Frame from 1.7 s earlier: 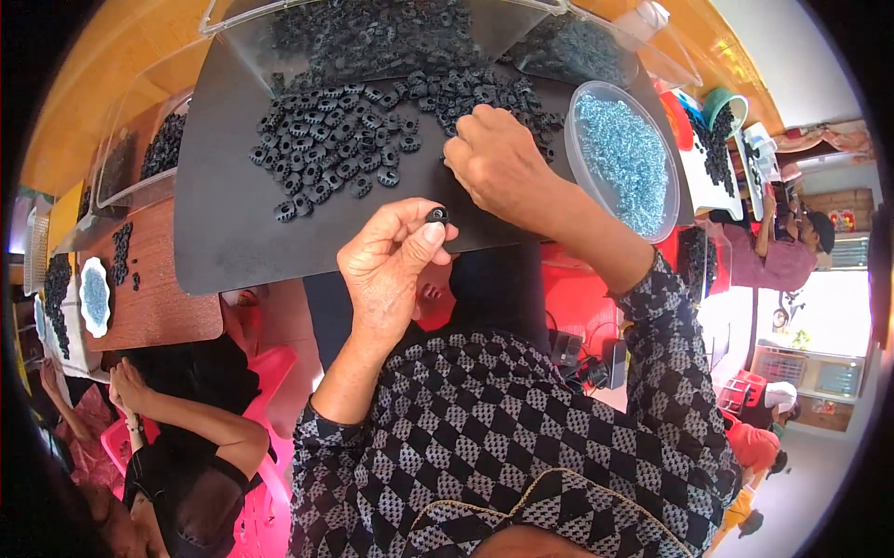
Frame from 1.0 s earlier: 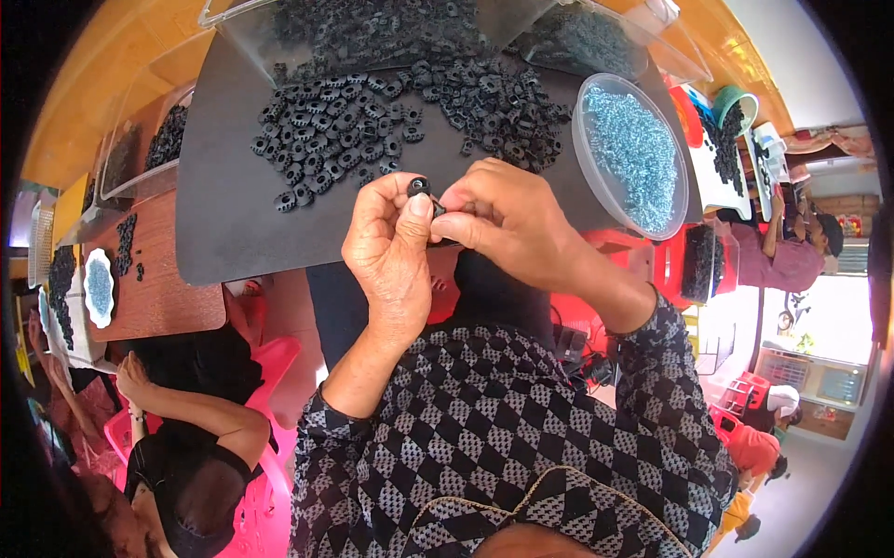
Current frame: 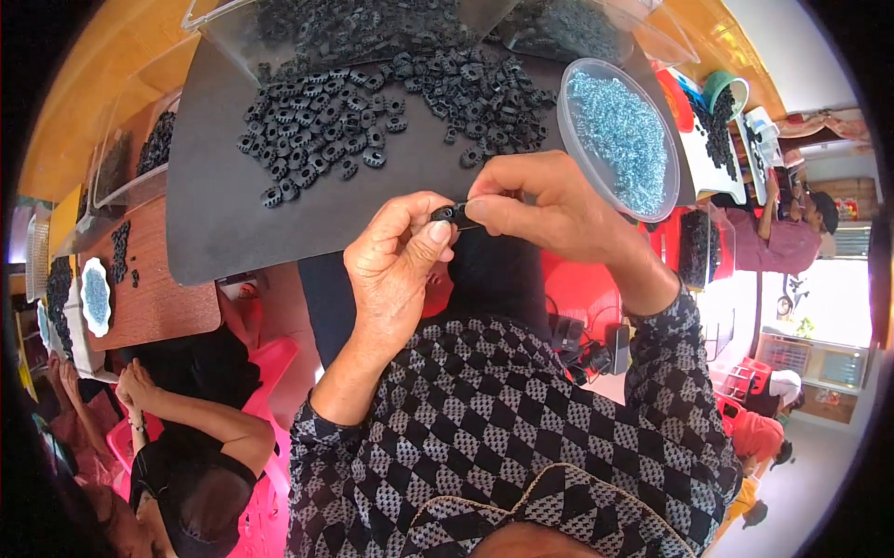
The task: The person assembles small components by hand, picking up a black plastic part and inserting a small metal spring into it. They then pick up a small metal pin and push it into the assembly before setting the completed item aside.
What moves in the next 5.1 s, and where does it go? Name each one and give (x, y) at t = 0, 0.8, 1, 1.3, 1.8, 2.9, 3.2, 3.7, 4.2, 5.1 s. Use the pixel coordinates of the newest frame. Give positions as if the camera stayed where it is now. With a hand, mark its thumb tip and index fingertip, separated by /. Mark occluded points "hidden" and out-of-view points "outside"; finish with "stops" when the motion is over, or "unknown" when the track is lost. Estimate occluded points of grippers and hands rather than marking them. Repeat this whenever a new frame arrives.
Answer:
black oval plastic housing: (446, 215) (448, 228) (449, 229) (447, 230) (447, 229) (443, 227) (435, 217) (427, 217) (429, 211) (424, 195)
small black plastic plunger: (465, 215) (459, 227) (460, 230) (458, 231) (458, 229) hidden hidden hidden hidden hidden
left hand: (445, 221)/(445, 202) (453, 239)/(455, 220) (454, 238)/(454, 221) (452, 239)/(452, 222) (451, 238)/(451, 223) (448, 236)/(448, 219) (433, 228)/(437, 207) (427, 223)/(431, 207) (429, 216)/(432, 202) (423, 200)/(427, 188)
right hand: (475, 208)/(480, 211) (470, 226)/(477, 220) (471, 229)/(480, 229) (471, 227)/(480, 230) (475, 233)/(490, 235) (467, 234)/(484, 227) (461, 221)/(483, 221) (454, 227)/(471, 219) (453, 230)/(463, 211) (448, 222)/(456, 202)

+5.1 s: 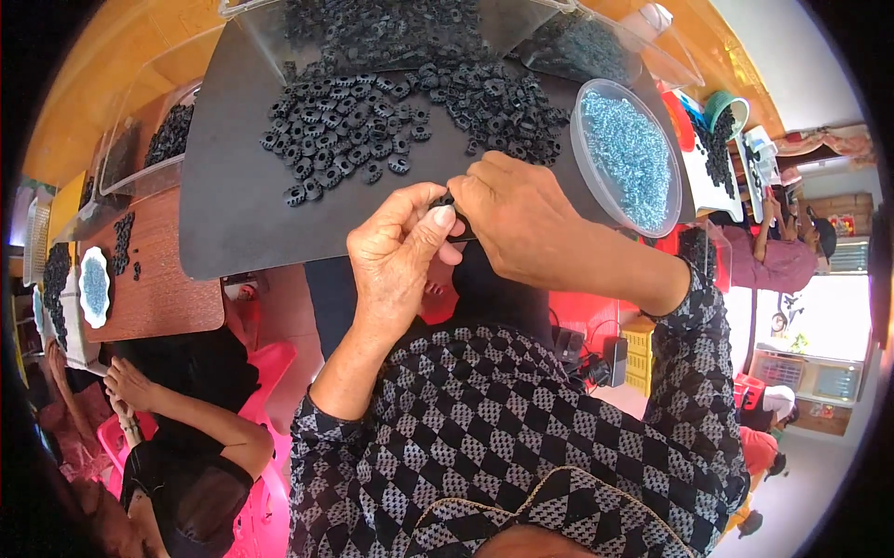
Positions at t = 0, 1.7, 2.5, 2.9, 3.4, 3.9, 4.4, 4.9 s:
black oval plastic housing: (443, 202) hidden (469, 223) (636, 97) hidden hidden hidden hidden
black oval plastic housing: (492, 168) (492, 168) (492, 168) (492, 168) (482, 178) (472, 188) (468, 185) (435, 192)
left hand: (444, 207)/(446, 196) (446, 206)/(456, 204) (454, 216)/(466, 222) (449, 193)/(457, 171) (464, 179)/(465, 163) (459, 192)/(461, 180) (453, 185)/(460, 181) (439, 198)/(439, 173)
right hand: (465, 229)/(474, 210) (455, 227)/(461, 206) (470, 235)/(478, 208) (619, 107)/(623, 88) (655, 11)/outside (636, 33)/(629, 13) (481, 197)/(491, 190) (491, 177)/(492, 166)

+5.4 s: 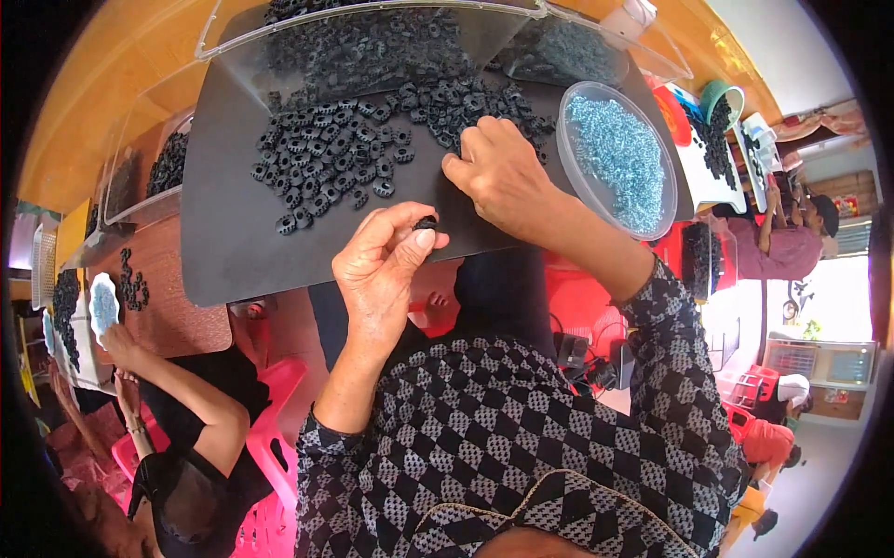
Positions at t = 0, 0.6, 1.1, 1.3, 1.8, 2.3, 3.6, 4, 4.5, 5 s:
black oval plastic housing: (426, 223) (430, 228) (426, 231) (425, 231) (424, 233) (432, 227) (435, 230) (427, 232) (411, 213) (409, 220)
small black plastic plunger: (454, 170) (454, 170) (454, 170) (454, 170) (454, 170) (454, 170) (454, 170) (441, 192) (425, 218) (426, 228)
small bluish metal spring: hidden hidden hidden hidden (580, 172) (518, 185) hidden hidden hidden hidden
left hand: (429, 230)/(425, 206) (432, 235)/(429, 215) (429, 239)/(424, 221) (427, 236)/(422, 219) (428, 242)/(422, 223) (436, 235)/(432, 216) (434, 239)/(431, 220) (428, 239)/(425, 221) (416, 218)/(412, 202) (415, 225)/(406, 208)
right hand: (463, 181)/(466, 172) (601, 170)/(600, 162) (587, 171)/(588, 162) (595, 174)/(596, 163) (585, 175)/(590, 175) (541, 188)/(542, 175) (469, 213)/(457, 197) (456, 192)/(448, 179) (442, 215)/(430, 206) (440, 230)/(441, 214)

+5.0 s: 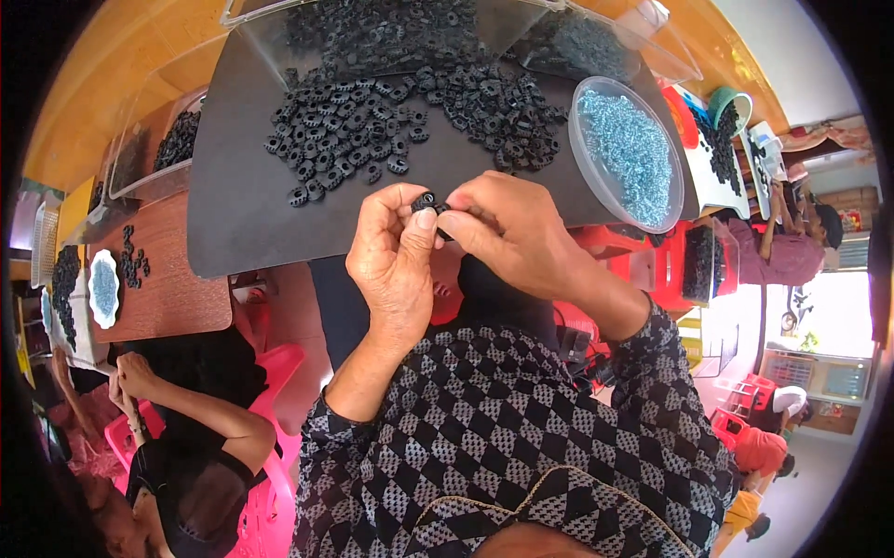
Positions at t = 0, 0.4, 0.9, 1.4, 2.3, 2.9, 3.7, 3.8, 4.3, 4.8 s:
black oval plastic housing: (423, 202) (448, 211) (458, 224) (460, 228) (457, 236) (453, 230) (450, 214) (459, 217) (466, 216) (592, 112)
small black plastic plunger: (441, 209) (469, 211) (473, 226) (472, 228) (468, 236) hidden hidden hidden hidden hidden
left hand: (429, 207)/(421, 190) (449, 219)/(450, 201) (458, 229)/(460, 214) (460, 236)/(465, 219) (459, 243)/(462, 225) (451, 231)/(453, 218) (449, 220)/(451, 204) (446, 218)/(455, 203) (453, 217)/(447, 186) (446, 190)/(447, 170)
right hand: (454, 214)/(456, 199) (482, 202)/(484, 200) (481, 220)/(484, 223) (487, 224)/(494, 226) (482, 244)/(497, 239) (477, 245)/(476, 229) (461, 234)/(462, 205) (462, 235)/(463, 196) (470, 233)/(480, 218) (582, 132)/(591, 100)

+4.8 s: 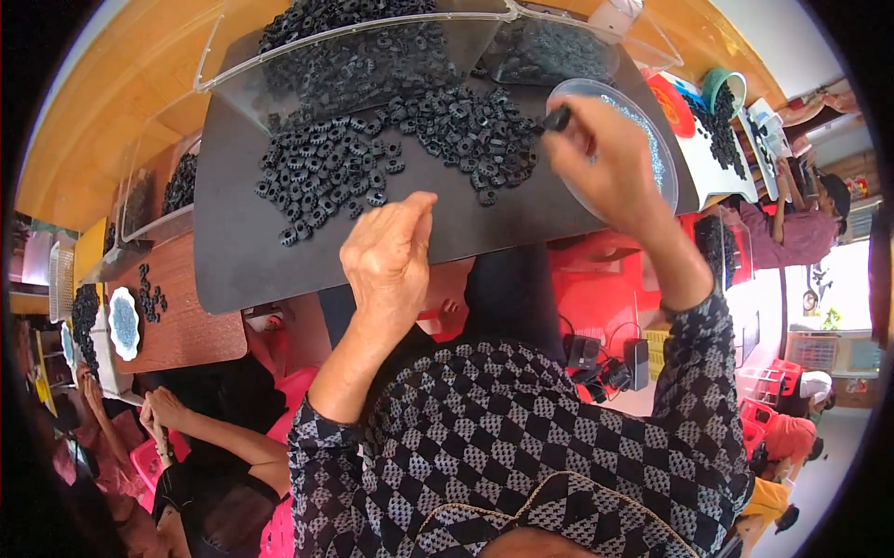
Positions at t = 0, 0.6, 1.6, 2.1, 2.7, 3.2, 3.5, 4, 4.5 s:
black oval plastic housing: (557, 119) outside hidden hidden hidden hidden hidden hidden hidden
left hand: (426, 215)/(424, 196) (388, 124)/(414, 97) (392, 205)/(394, 183) (419, 228)/(419, 206) (425, 236)/(424, 215) (409, 220)/(409, 208) (411, 218)/(410, 207) (411, 216)/(407, 205) (412, 215)/(400, 191)
right hand: (551, 140)/(555, 107) outside (418, 132)/(408, 119) (430, 117)/(417, 105) (413, 157)/(410, 151) (419, 145)/(417, 131) (410, 150)/(412, 144) (403, 135)/(407, 131) (421, 211)/(421, 198)

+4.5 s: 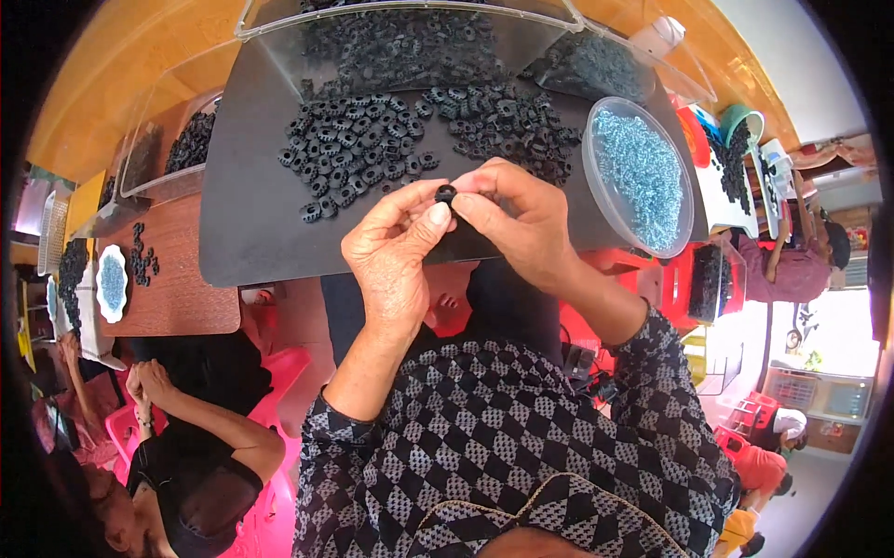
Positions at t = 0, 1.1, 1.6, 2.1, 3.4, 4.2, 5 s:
black oval plastic housing: (446, 194) (454, 223) (442, 229) (443, 231) (443, 232) (462, 240) (443, 229)
small bluish metal spring: hidden hidden hidden hidden (603, 172) (474, 238) hidden
left hand: (448, 208)/(438, 181) (453, 233)/(447, 213) (443, 237)/(438, 220) (443, 240)/(438, 223) (443, 241)/(438, 221) (462, 250)/(461, 232) (443, 236)/(440, 220)
right hand: (458, 205)/(459, 192) (470, 158)/(477, 157) (572, 168)/(576, 165) (603, 179)/(607, 174) (607, 178)/(605, 170) (486, 237)/(483, 228) (527, 176)/(531, 168)

